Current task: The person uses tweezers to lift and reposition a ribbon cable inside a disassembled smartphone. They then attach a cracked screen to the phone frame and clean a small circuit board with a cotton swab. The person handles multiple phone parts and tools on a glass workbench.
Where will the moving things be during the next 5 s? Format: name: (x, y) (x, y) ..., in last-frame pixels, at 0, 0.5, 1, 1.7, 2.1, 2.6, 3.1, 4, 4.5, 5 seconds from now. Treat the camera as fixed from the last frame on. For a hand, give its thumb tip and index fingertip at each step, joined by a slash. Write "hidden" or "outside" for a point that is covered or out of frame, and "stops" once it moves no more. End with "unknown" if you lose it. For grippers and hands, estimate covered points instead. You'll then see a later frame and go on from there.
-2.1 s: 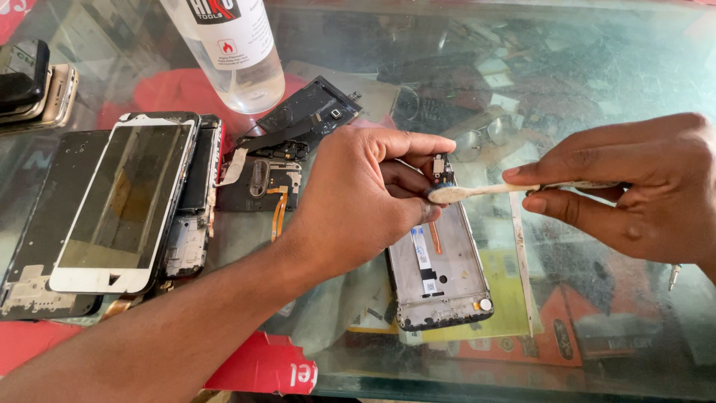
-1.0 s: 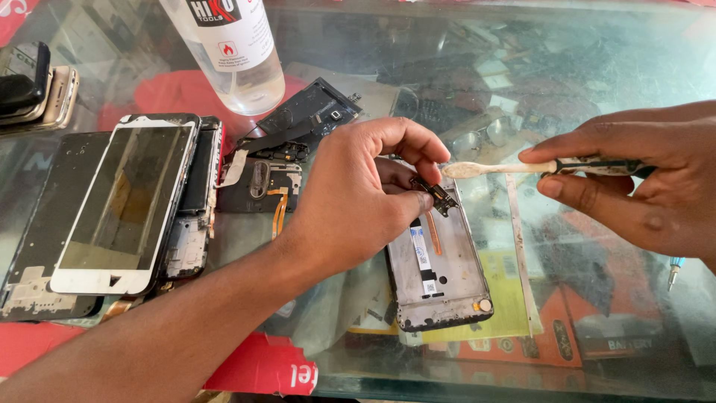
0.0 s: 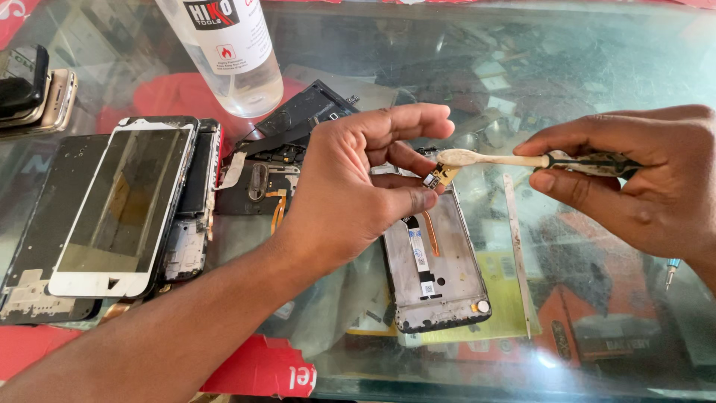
small black and gold circuit board: (441, 177) (436, 173) (434, 177) (426, 176) (423, 176) (425, 180) (432, 182) (438, 183) (441, 185) (448, 193)
white toothbrush with blue bristles: (539, 161) (531, 178) (573, 168) (634, 196) stops
long metal tweezers: (518, 256) (518, 256) (518, 256) (533, 293) (524, 256) (528, 209) (588, 199) (585, 187) (586, 186) (582, 181)
left hand: (435, 196)/(447, 119) (438, 210)/(455, 135) (437, 213)/(447, 147) (430, 208)/(448, 145) (429, 210)/(442, 146) (433, 215)/(448, 153) (441, 222)/(443, 153) (449, 214)/(446, 161) (444, 206)/(444, 166) (457, 209)/(448, 172)
right hand: (537, 177)/(531, 151) (526, 194)/(518, 171) (563, 185)/(584, 176) (541, 302)/(541, 295) (531, 272)/(517, 265) (530, 198)/(521, 171) (489, 188)/(478, 176) (478, 196)/(468, 182) (471, 195)/(469, 185) (486, 203)/(484, 191)

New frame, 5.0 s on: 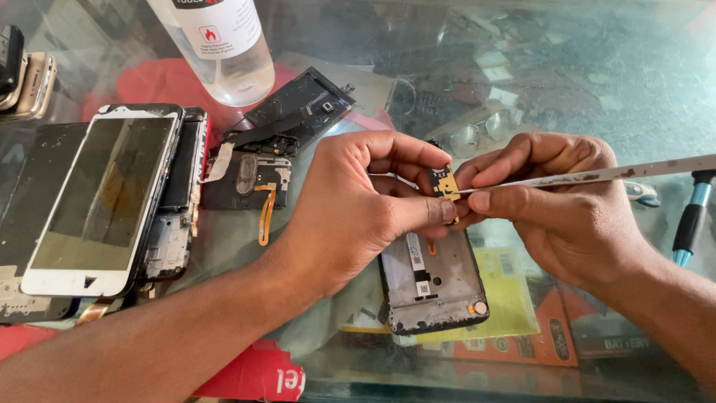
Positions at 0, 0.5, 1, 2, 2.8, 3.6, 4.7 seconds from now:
long metal tweezers: (585, 177) (584, 176) (588, 182) (594, 186) (594, 190) stops
left hand: (455, 204)/(446, 166) (455, 208)/(453, 168) (456, 207)/(453, 168) (460, 215)/(466, 177) (463, 218)/(464, 170) (468, 215)/(468, 168) (462, 211)/(463, 165)
right hand: (485, 199)/(483, 185) (481, 199)/(483, 192) (485, 199)/(486, 189) (486, 202)/(489, 199) (481, 196)/(485, 195) (483, 195)/(490, 194) (477, 194)/(484, 191)

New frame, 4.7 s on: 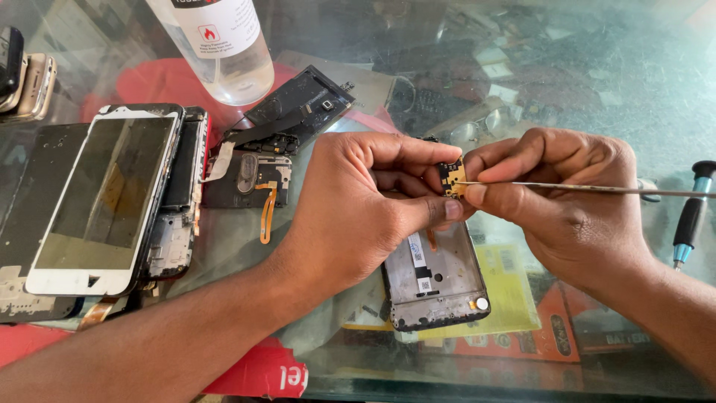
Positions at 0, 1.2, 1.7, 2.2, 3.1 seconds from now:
small black and gold circuit board: (453, 180) (445, 172) (443, 170) (434, 160) (448, 179)
long metal tweezers: (595, 188) (602, 176) (609, 147) (613, 150) (585, 182)
left hand: (462, 208)/(463, 162) (452, 200)/(454, 156) (449, 200)/(451, 158) (442, 189)/(439, 145) (454, 202)/(460, 162)
right hand: (477, 191)/(485, 188) (499, 174)/(511, 173) (510, 136)/(519, 141) (508, 127)/(514, 127) (473, 193)/(480, 187)

